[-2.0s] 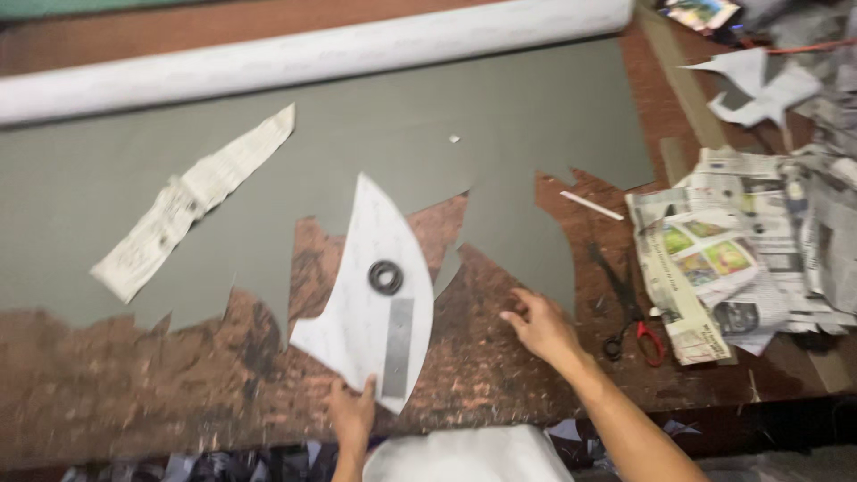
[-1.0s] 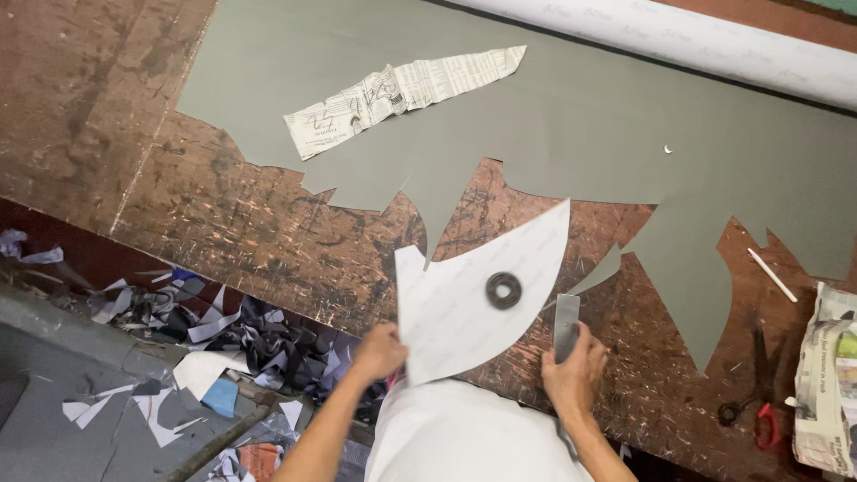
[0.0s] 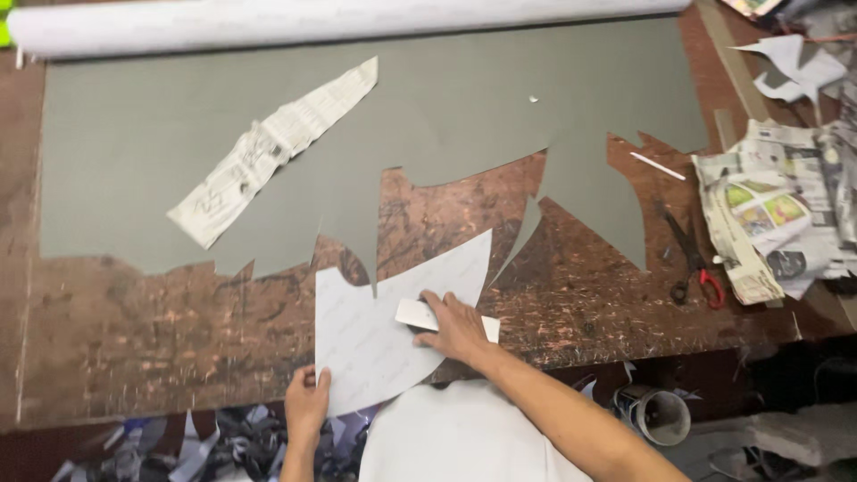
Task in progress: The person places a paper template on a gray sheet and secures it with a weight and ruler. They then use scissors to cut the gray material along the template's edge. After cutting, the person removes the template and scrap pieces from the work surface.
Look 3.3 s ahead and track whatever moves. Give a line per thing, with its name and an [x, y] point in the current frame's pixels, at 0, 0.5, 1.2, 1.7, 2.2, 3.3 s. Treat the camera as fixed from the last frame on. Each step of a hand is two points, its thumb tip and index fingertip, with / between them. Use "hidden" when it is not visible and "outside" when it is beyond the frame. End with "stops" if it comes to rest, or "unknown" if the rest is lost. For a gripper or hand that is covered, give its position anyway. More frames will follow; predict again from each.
curved cut piece with white backing: [382, 328] [390, 326] [424, 297] [449, 276] [706, 225] [848, 182]
short metal ruler: [445, 323] [589, 281] [725, 230] [757, 219] [747, 234] [747, 234]
right hand: [415, 344]/[425, 292] [568, 290]/[602, 264] [716, 220]/[753, 209] [744, 215]/[781, 197] [737, 212]/[705, 203] outside

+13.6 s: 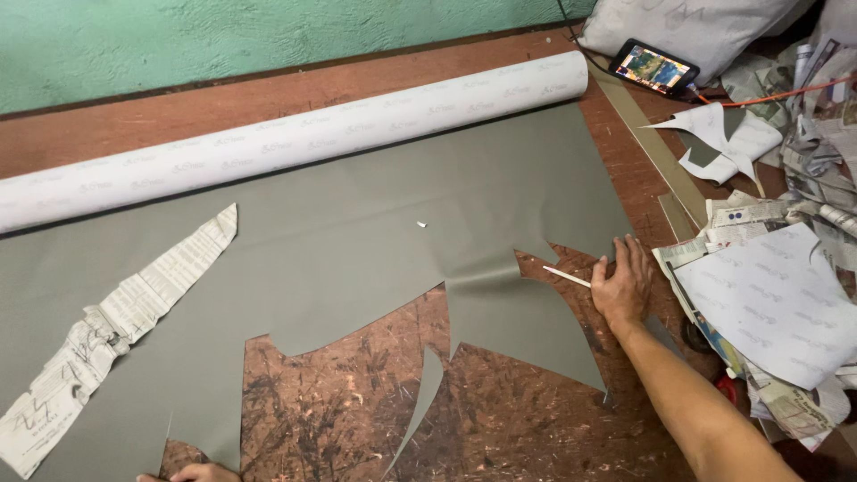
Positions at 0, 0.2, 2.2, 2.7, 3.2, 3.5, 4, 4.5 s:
large gray sheet on a roll: [301, 248] [301, 248] [301, 248] [301, 248] [301, 248] [301, 248] [301, 248] [270, 264]
white marking pencil: [569, 277] [569, 277] [569, 277] [569, 277] [569, 277] [545, 288] [498, 311] [342, 322]
right hand: [600, 251]/[616, 227] [600, 251]/[615, 227] [603, 254]/[603, 242] [603, 253]/[604, 240] [592, 258]/[592, 240] [545, 296]/[545, 279] [478, 324]/[492, 316] [317, 330]/[315, 282]

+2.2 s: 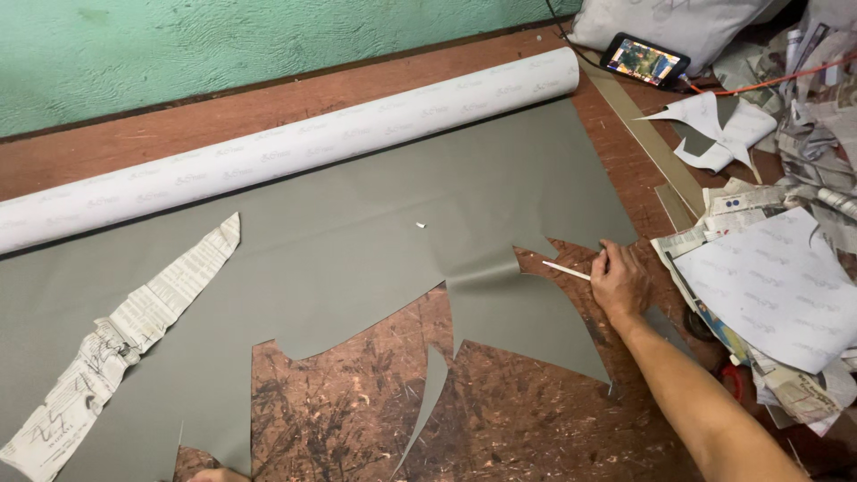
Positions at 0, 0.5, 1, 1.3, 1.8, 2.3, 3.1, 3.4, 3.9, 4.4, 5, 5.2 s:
long newspaper template: [123, 335] [123, 335] [123, 335] [123, 335] [123, 335] [123, 335] [123, 335] [123, 335] [165, 455] [214, 452] outside outside
large gray sheet on a roll: [301, 248] [301, 248] [301, 248] [301, 248] [301, 248] [295, 261] [289, 336] [291, 374] [283, 380] stops
white marking pencil: [569, 270] [569, 270] [569, 270] [546, 282] [499, 306] [346, 324] [377, 427] [389, 481] [298, 461] outside outside outside
right hand: [601, 246]/[601, 234] [602, 245]/[602, 232] [591, 250]/[590, 232] [545, 289]/[544, 272] [479, 319]/[493, 311] [322, 332]/[318, 285] [353, 432]/[356, 387] outside/[370, 446] outside/[267, 479] outside outside outside

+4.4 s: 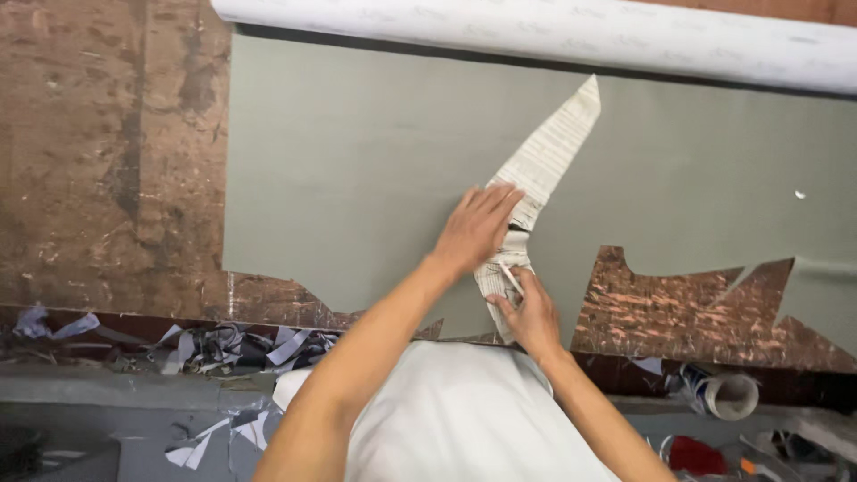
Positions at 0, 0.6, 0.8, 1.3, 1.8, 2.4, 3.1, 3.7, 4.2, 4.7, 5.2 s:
long newspaper template: [525, 201] [398, 247] [396, 247] [420, 255] [415, 257] [419, 257] [422, 262] [414, 262] [397, 263] [400, 264] [421, 261]
white marking pencil: [512, 280] [556, 251] [558, 256] [592, 284] [591, 281] [592, 280] [592, 280] [586, 280] [731, 307] outside outside
left hand: [502, 222]/[512, 195] [390, 285]/[379, 256] [387, 285]/[379, 256] [365, 293]/[363, 261] [329, 279]/[331, 255] [311, 278]/[311, 250] [316, 268]/[294, 247] [397, 282]/[387, 257] [465, 284]/[449, 263] [477, 278]/[458, 254] [543, 279]/[537, 250]
right hand: [489, 298]/[512, 270] [532, 265]/[554, 242] [533, 258]/[558, 248] [559, 280]/[584, 284] [559, 279]/[583, 283] [556, 280]/[580, 283] [559, 278]/[581, 279] [559, 277]/[581, 277] [734, 292]/[719, 305] outside outside

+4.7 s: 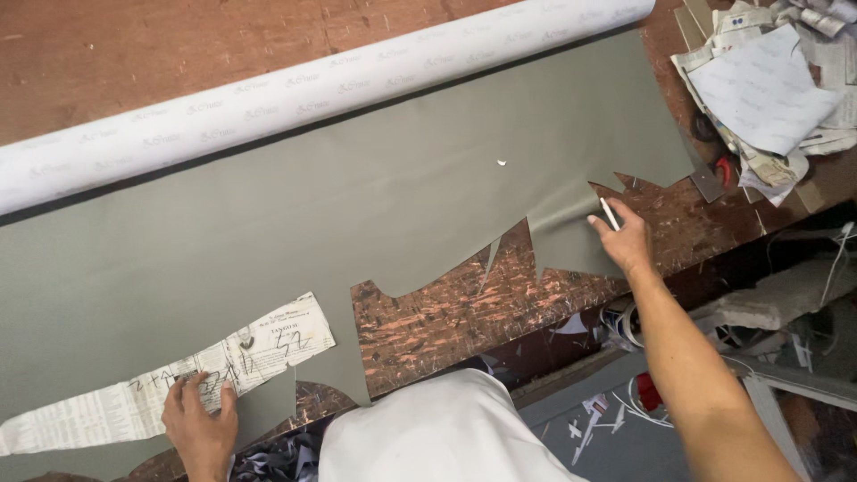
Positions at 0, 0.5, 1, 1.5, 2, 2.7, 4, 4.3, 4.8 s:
round metal bearing weight: [703, 127] [703, 127] [703, 127] [703, 127] [713, 127] [701, 163] hidden [270, 332] [250, 346]
short metal ruler: [706, 183] [706, 183] [706, 183] [706, 183] [706, 183] [751, 176] hidden [228, 342] [193, 375]
long newspaper template: [174, 395] [172, 391] [194, 375] [194, 375] [194, 375] [194, 375] [194, 375] [189, 379] [174, 383]
white marking pencil: [609, 214] [671, 230] [725, 133] [744, 119] [726, 123] [708, 159] hidden [259, 324] [244, 344]
left hand: [230, 381]/[202, 367] [288, 353]/[267, 329] [396, 351]/[382, 326] [406, 354]/[391, 334] [426, 344]/[412, 322] [427, 340]/[413, 319] [172, 442]/[146, 433] [153, 426]/[107, 412] [161, 425]/[110, 413]
right hand: [587, 210]/[605, 193] [657, 220]/[664, 222] [717, 124]/[720, 128] [726, 111]/[735, 101] [701, 137]/[728, 91] [686, 179]/[710, 132] [521, 239]/[535, 197] [272, 358]/[255, 316] [243, 389]/[235, 330]

